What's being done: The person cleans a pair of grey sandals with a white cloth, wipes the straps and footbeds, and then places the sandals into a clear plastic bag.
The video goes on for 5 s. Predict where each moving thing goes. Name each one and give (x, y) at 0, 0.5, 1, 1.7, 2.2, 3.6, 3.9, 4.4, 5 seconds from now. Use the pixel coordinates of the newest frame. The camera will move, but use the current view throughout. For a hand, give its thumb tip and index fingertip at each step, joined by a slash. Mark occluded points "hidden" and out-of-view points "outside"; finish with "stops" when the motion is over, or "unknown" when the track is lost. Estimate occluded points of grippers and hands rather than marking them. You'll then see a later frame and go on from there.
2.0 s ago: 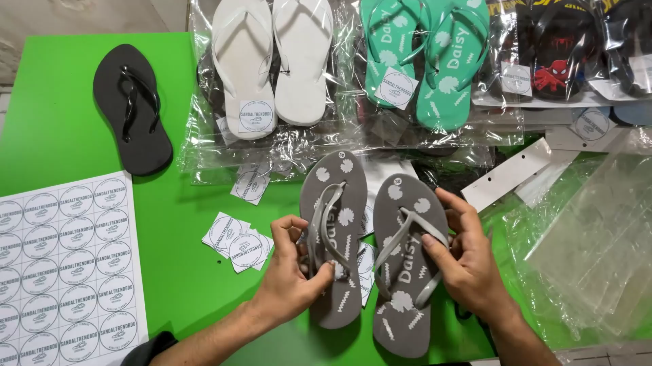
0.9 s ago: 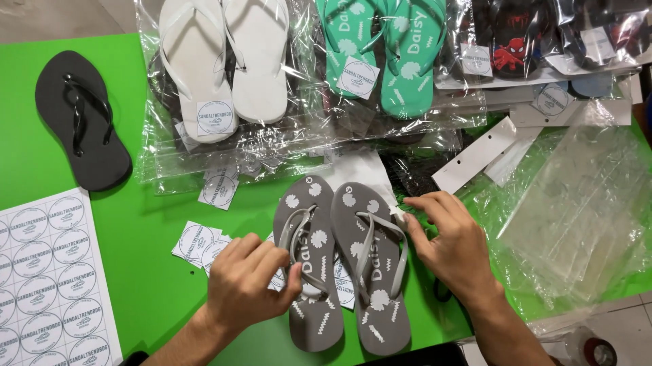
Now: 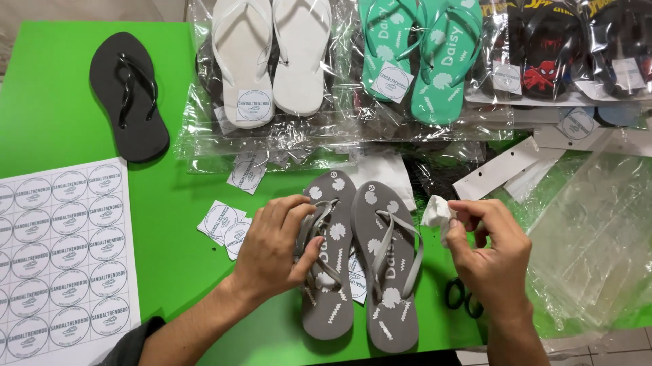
grey Daisy sandal (left foot): (327, 254) (327, 254) (324, 254) (329, 256) (326, 258) (325, 262) (325, 262) (325, 260) (313, 229)
small crumpled white cloth: (438, 215) (350, 232) (330, 234) (342, 224) (329, 239) (326, 253) (351, 210) (341, 225) (328, 262)
left hand: (321, 239)/(311, 210) (312, 229)/(311, 211) (312, 231)/(313, 216) (312, 235)/(311, 218) (312, 238)/(312, 218) (310, 239)/(312, 219) (310, 239)/(313, 221) (309, 240)/(312, 221) (297, 223)/(293, 215)
right hand: (456, 220)/(450, 209) (375, 239)/(357, 226) (332, 263)/(316, 236) (343, 243)/(345, 205) (331, 248)/(324, 242) (345, 256)/(334, 255) (364, 220)/(356, 203) (355, 227)/(345, 222) (339, 276)/(323, 267)

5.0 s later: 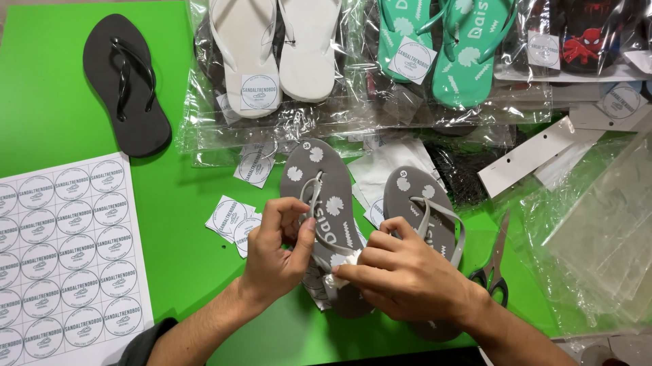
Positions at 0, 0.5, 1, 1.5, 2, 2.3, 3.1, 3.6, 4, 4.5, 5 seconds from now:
grey Daisy sandal (left foot): (326, 227) (330, 234) stops
small crumpled white cloth: (343, 264) (339, 280) (340, 285) (334, 272) (341, 291) (371, 318) (401, 205) (381, 255) (452, 195) (425, 220) (439, 220)
left hand: (309, 222)/(305, 213) (318, 223)/(318, 218) (315, 223)/(318, 219) (313, 223)/(317, 220) (314, 222)/(316, 218) (316, 226)/(313, 210) (394, 356)/(425, 355) (396, 352)/(424, 350) (405, 355)/(420, 344) (411, 350)/(435, 330) (412, 358)/(432, 332)
right hand: (356, 279)/(338, 270) (350, 285)/(339, 284) (354, 296)/(345, 292) (344, 278)/(333, 272) (361, 305)/(344, 297) (377, 330)/(377, 326) (403, 222)/(398, 211) (391, 264)/(394, 268) (463, 204)/(462, 200) (416, 235)/(421, 232) (433, 238)/(433, 227)

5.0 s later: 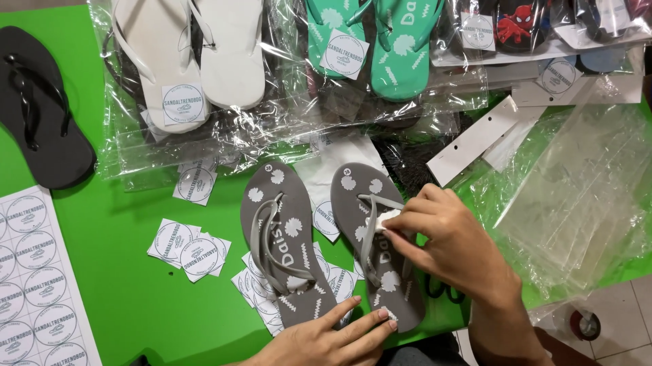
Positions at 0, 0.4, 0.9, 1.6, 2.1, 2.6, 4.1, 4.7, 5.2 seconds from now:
small crumpled white cloth: (387, 220) (387, 278) (383, 265) (407, 292) (414, 303) (391, 302) (441, 247) hidden hidden
left hand: (375, 360)/(393, 331) (368, 361)/(385, 342) (364, 361)/(379, 343) (361, 356)/(376, 342) (364, 357)/(378, 340) outside/(377, 315) outside/(357, 298) (259, 242)/(251, 209) (259, 248)/(251, 223)
right hand: (382, 239)/(382, 228) (390, 290)/(398, 292) (398, 270)/(390, 259) (416, 288)/(406, 274) (419, 305)/(415, 298) (397, 300)/(394, 294) (456, 238)/(456, 209) (405, 246)/(405, 197) (415, 238)/(408, 211)

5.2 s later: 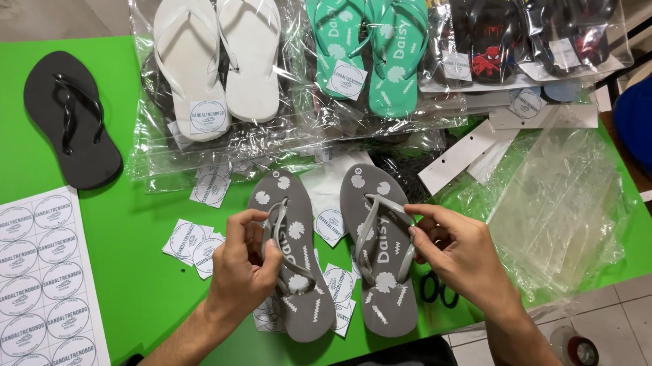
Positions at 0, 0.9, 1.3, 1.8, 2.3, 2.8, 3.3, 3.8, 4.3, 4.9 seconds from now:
grey Daisy sandal (left foot): (290, 254) (303, 266) stops
grey Daisy sandal (right foot): (379, 249) (367, 263) stops
small crumpled white cloth: hidden (412, 234) (417, 233) hidden hidden hidden (426, 239) stops
left hand: (270, 242)/(264, 219) (288, 249)/(282, 232) (284, 244)/(280, 228) (287, 246)/(285, 231) (290, 252)/(282, 233) (301, 269)/(298, 260) (306, 275)/(287, 282) (312, 276)/(292, 285) stops
right hand: (411, 233)/(405, 209) (417, 243)/(410, 221) (417, 249)/(411, 228) (397, 229)/(400, 224) (397, 228)/(403, 230) (394, 224)/(404, 226) (416, 219)/(419, 227) (455, 229)/(455, 230) (478, 223)/(489, 224) (444, 213)/(449, 203)

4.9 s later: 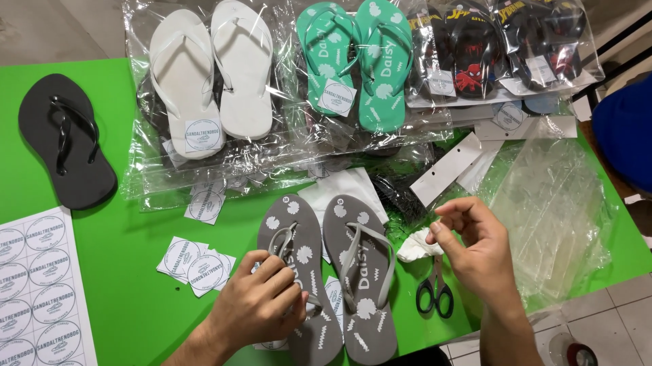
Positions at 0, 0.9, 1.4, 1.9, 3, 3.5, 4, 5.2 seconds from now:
grey Daisy sandal (left foot): (298, 279) (298, 279) (298, 279) (304, 271) stops
grey Daisy sandal (right foot): (362, 279) (362, 279) (362, 279) (362, 279) (365, 266) stops
left hand: (307, 290)/(286, 300) (308, 291)/(287, 300) (306, 290)/(286, 299) (312, 294)/(297, 292) (323, 287)/(314, 279) (325, 280)/(313, 281) (320, 282)/(306, 296) (333, 293)/(330, 291)
right hand: (433, 225)/(438, 215) (412, 242)/(410, 236) (409, 249)/(410, 251) (396, 250)/(387, 268) (368, 252)/(365, 283) (364, 249)/(364, 282) (361, 256)/(364, 284) (352, 287)/(364, 273)

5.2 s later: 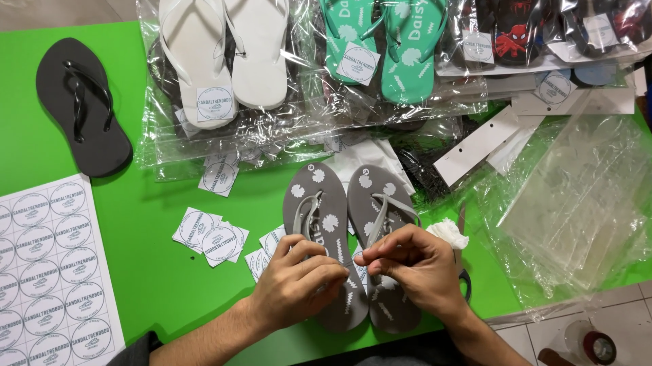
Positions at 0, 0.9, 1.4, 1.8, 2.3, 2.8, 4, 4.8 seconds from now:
right hand: (367, 269)/(380, 255) (364, 271)/(373, 268) (363, 274)/(378, 272) (362, 271)/(379, 272) (363, 273)/(392, 267) (359, 276)/(389, 273) (359, 275)/(397, 284) (359, 273)/(399, 286)

